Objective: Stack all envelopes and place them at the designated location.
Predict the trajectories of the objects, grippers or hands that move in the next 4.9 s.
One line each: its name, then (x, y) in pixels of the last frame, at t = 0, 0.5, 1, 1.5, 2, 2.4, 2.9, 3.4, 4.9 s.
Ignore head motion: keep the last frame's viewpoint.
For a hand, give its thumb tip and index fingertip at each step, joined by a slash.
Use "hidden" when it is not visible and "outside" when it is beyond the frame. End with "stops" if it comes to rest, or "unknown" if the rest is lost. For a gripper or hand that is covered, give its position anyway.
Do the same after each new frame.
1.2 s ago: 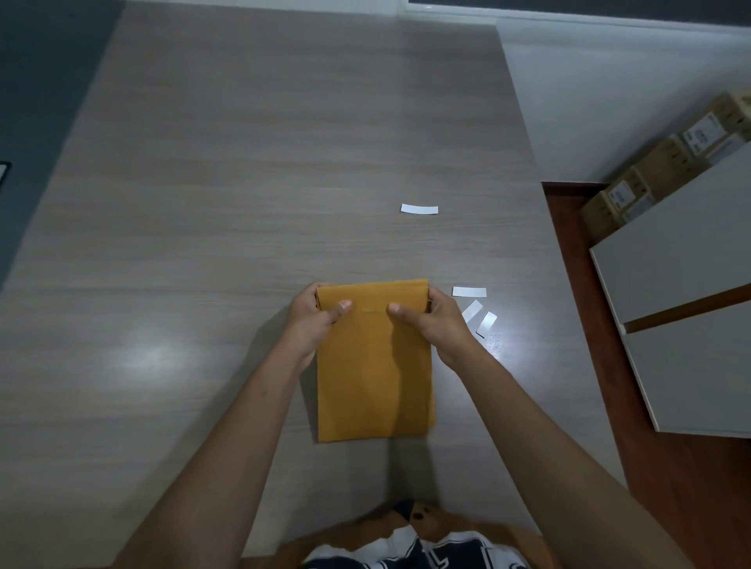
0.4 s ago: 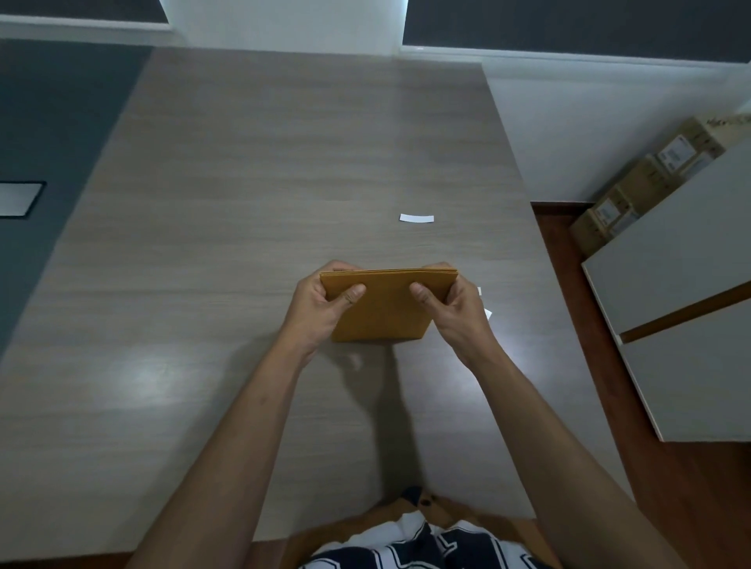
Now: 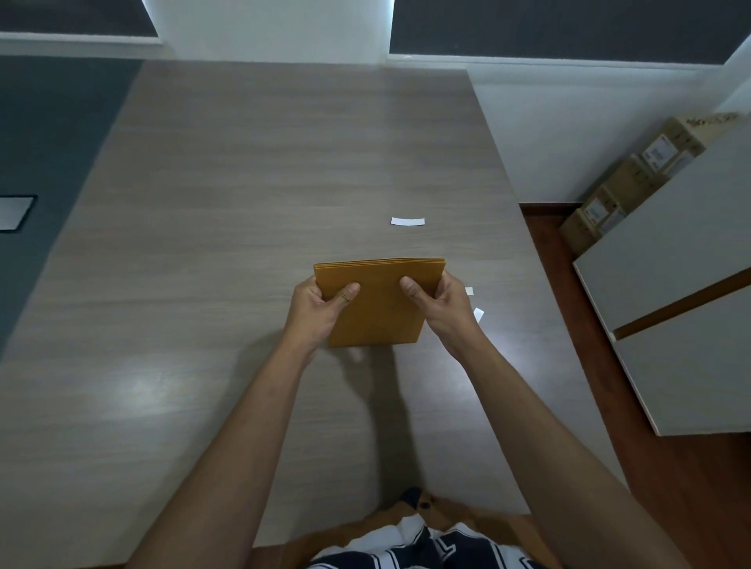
stack of brown envelopes: (378, 305) (504, 285) outside outside outside outside outside outside outside
left hand: (358, 283)/(353, 272) (495, 234)/(483, 223) outside outside outside outside outside outside outside
right hand: (403, 278)/(406, 266) (556, 259)/(559, 240) outside outside outside outside outside outside outside

